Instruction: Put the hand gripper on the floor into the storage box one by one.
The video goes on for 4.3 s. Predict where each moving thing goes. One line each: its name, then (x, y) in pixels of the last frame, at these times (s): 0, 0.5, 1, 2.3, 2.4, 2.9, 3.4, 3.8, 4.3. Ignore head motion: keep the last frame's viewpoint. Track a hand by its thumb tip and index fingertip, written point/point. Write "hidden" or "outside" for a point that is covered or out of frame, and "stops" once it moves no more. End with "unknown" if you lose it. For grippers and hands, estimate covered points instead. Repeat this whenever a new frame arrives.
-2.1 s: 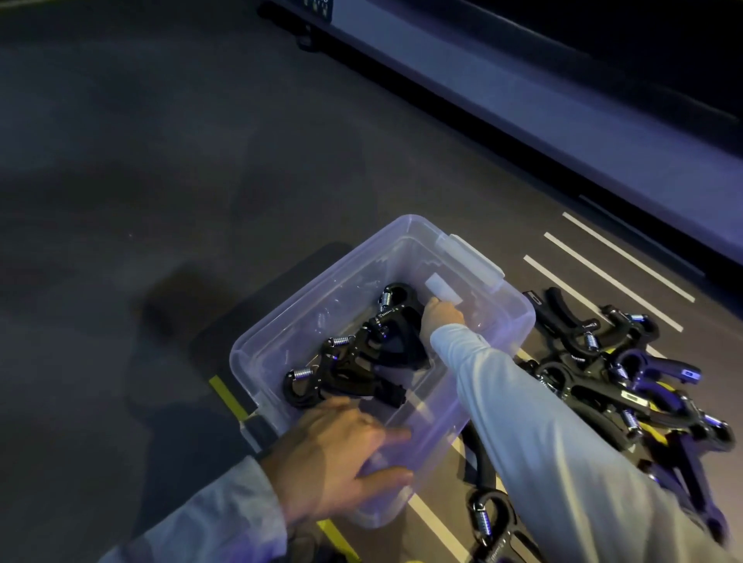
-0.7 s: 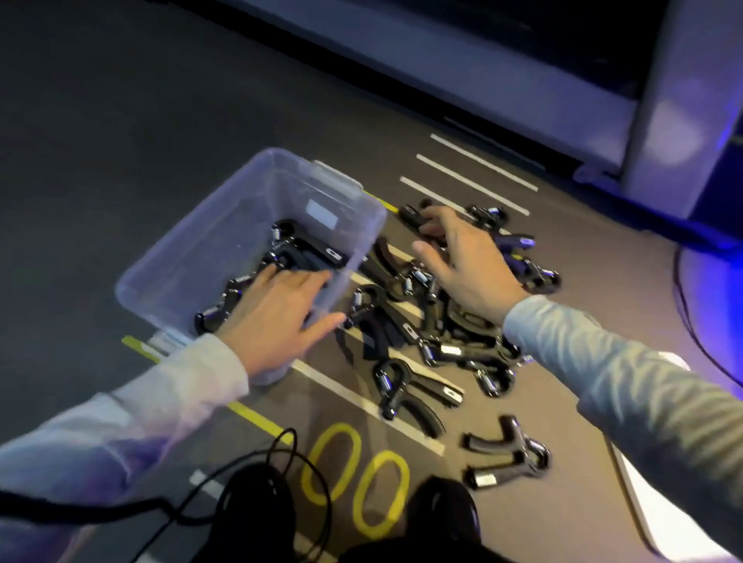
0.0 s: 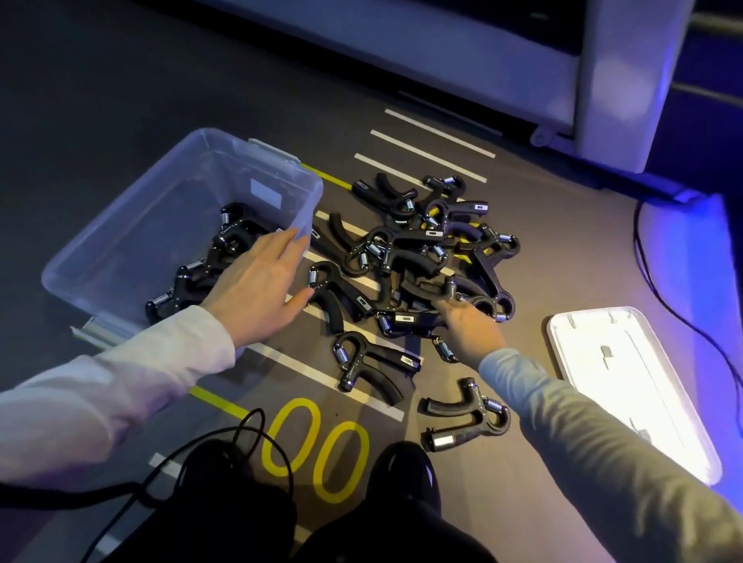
black hand gripper: (420, 319) (409, 316) (411, 304) (243, 244) (247, 247) (242, 242) (235, 246) stops
left hand: (305, 291)/(299, 239) (301, 296)/(292, 242) (298, 297)/(290, 245) (161, 311)/(122, 288) (160, 306)/(124, 290) (161, 303)/(127, 283) stops
right hand: (437, 324)/(434, 304) (427, 313)/(414, 299) (431, 305)/(424, 290) (245, 223)/(242, 232) (248, 224)/(248, 231) (260, 234)/(241, 240) (259, 248)/(246, 254) (245, 231)/(236, 222) (239, 219)/(231, 216)

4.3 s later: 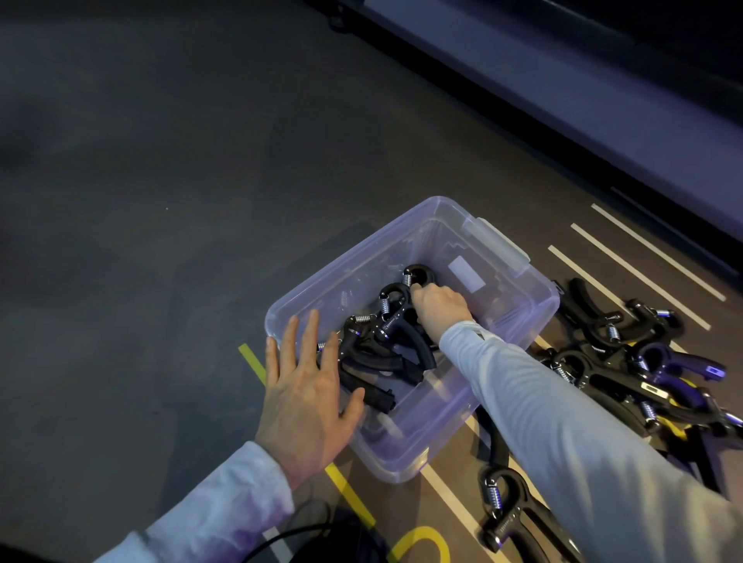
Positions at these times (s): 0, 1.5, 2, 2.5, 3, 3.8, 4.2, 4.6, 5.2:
black hand gripper: (391, 340) (391, 340) (388, 320) (389, 318) (390, 325) stops
black hand gripper: (407, 318) (418, 295) (433, 299) (433, 299) (433, 299) (426, 297) (426, 296) (432, 300) (432, 302)
left hand: (358, 386)/(325, 346) (358, 383)/(326, 348) (359, 384)/(328, 346) (359, 383)/(326, 347) (358, 383)/(327, 346) (359, 384)/(327, 349) (360, 382)/(329, 345) (365, 379)/(333, 325) (363, 361)/(326, 301)
right hand: (434, 297)/(421, 286) (434, 303)/(445, 290) (407, 324)/(403, 311) (421, 330)/(414, 320) (420, 333)/(412, 330) (426, 314)/(420, 299) (419, 348)/(409, 293) (458, 320)/(451, 291) (443, 327)/(438, 297)

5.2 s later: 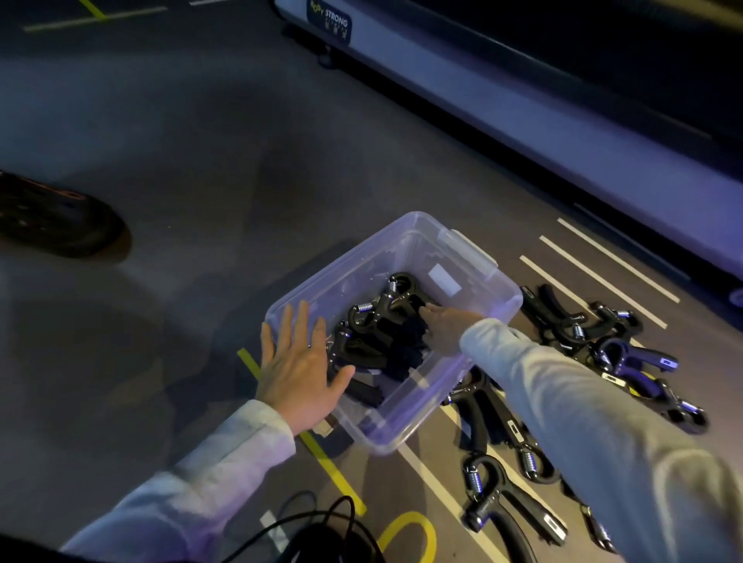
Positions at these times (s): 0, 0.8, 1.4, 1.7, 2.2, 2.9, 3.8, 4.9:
black hand gripper: (355, 384) (355, 384) (355, 384) (355, 384) (344, 392) (341, 379) stops
black hand gripper: (362, 352) (362, 352) (362, 352) (362, 352) (344, 360) (347, 365) (349, 343) (366, 317)
black hand gripper: (381, 329) (381, 329) (381, 329) (380, 327) (363, 331) (363, 331) (363, 331) (421, 289)
left hand: (352, 351)/(319, 301) (345, 343)/(320, 288) (346, 343)/(323, 288) (311, 332)/(315, 281) (305, 316)/(318, 278) (306, 320)/(319, 282) (312, 321)/(323, 290) (318, 329)/(328, 297)
right hand: (423, 325)/(418, 300) (434, 328)/(420, 300) (401, 331)/(405, 305) (405, 322)/(405, 313) (364, 390)/(365, 376) (369, 397)/(365, 389) (359, 374)/(361, 373) (440, 312)/(428, 309)

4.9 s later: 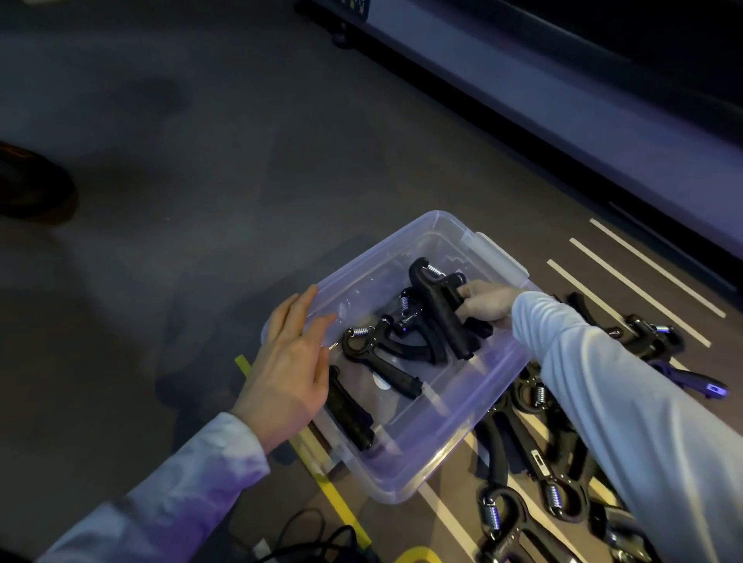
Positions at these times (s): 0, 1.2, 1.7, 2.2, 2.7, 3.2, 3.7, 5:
black hand gripper: (376, 356) (376, 356) (376, 356) (376, 356) (376, 356) (376, 356) (376, 356) (358, 391)
black hand gripper: (441, 304) (400, 328) (341, 314) (340, 311) (333, 311) (333, 312) (302, 273) (306, 266)
black hand gripper: (464, 319) (464, 319) (426, 320) (419, 318) (430, 298) (428, 301) (399, 321) (376, 344)
left hand: (321, 346)/(333, 309) (333, 352)/(335, 321) (355, 329)/(356, 333) (359, 331)/(359, 331) (356, 331)/(354, 331) (354, 330)/(352, 330) (325, 281)/(329, 285) (332, 275)/(336, 277)
right hand: (459, 326)/(446, 321) (415, 328)/(417, 325) (418, 313)/(413, 299) (448, 309)/(444, 304) (466, 288)/(458, 284) (456, 298)/(455, 288) (409, 336)/(429, 338) (357, 387)/(364, 391)

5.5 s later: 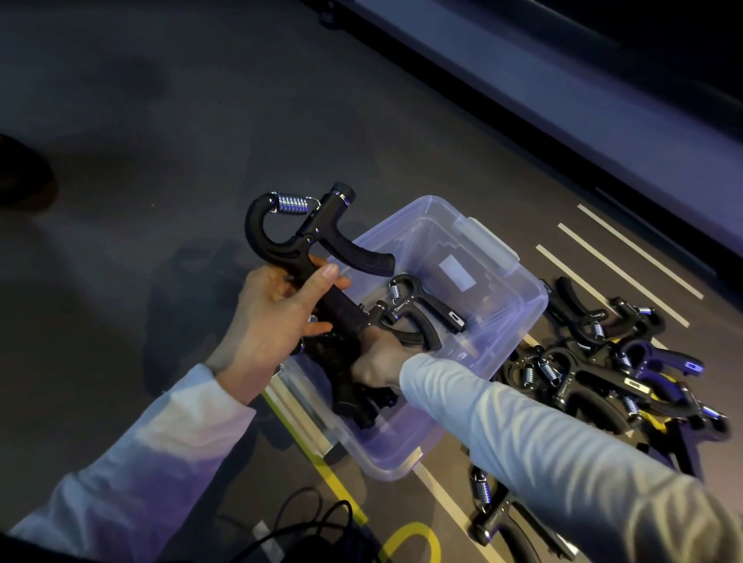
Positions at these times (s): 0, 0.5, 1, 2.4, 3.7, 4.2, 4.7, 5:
black hand gripper: (366, 377) (361, 376) (361, 354) (372, 341) stops
black hand gripper: (310, 250) (315, 244) (309, 243) (299, 245) (308, 226) (294, 212) (293, 218) (300, 221)
black hand gripper: (374, 331) (377, 329) (377, 330) (422, 270) (360, 236) (350, 222) (346, 227) (352, 229)
left hand: (332, 264)/(335, 265) (338, 258)/(341, 258) (331, 255)/(336, 256) (320, 253)/(330, 256) (323, 237)/(342, 233) (311, 220)/(329, 217) (309, 228)/(330, 223) (317, 232)/(336, 227)
right hand: (346, 366)/(346, 351) (355, 356)/(355, 347) (354, 349)/(354, 345) (426, 274)/(423, 274) (390, 342)/(383, 349) (359, 371)/(354, 361) (357, 386)/(353, 384) (357, 390)/(340, 378)

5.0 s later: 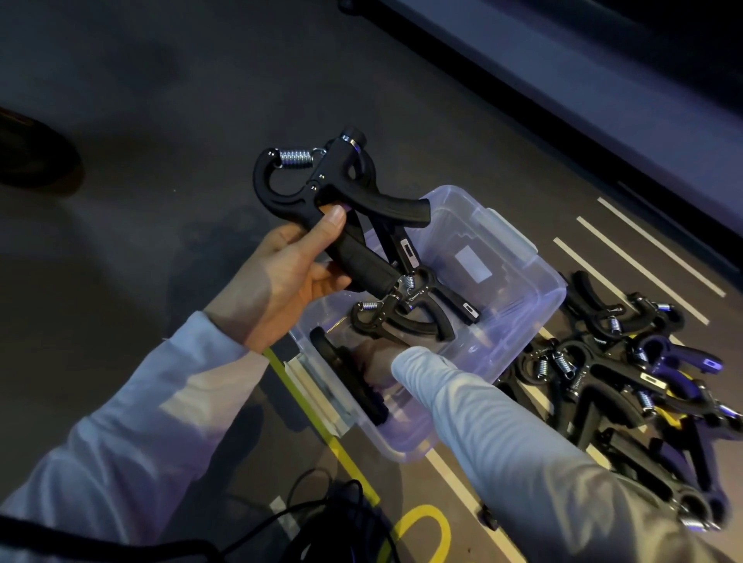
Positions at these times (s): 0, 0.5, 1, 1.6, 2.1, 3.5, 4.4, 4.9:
black hand gripper: (389, 318) (379, 320) (371, 332) (359, 361) stops
black hand gripper: (327, 203) (330, 206) (336, 204) (338, 206) (338, 206) (328, 197) (332, 206) (357, 238)
black hand gripper: (434, 298) (434, 298) (434, 298) (434, 298) (434, 298) (379, 346) (377, 357) (377, 357)
black hand gripper: (377, 212) (381, 214) (385, 215) (388, 218) (390, 217) (383, 209) (386, 222) (408, 245)
left hand: (345, 214)/(360, 211) (349, 217)/(363, 217) (352, 215)/(368, 215) (355, 217)/(370, 217) (352, 215)/(371, 214) (343, 206)/(363, 201) (346, 217)/(367, 219) (367, 249)/(391, 238)
right hand: (372, 374)/(356, 363) (385, 329)/(389, 322) (378, 351)/(382, 335) (362, 378)/(359, 363) (362, 368)/(367, 357) (393, 359)/(397, 356) (390, 334)/(388, 326) (421, 261)/(409, 248)

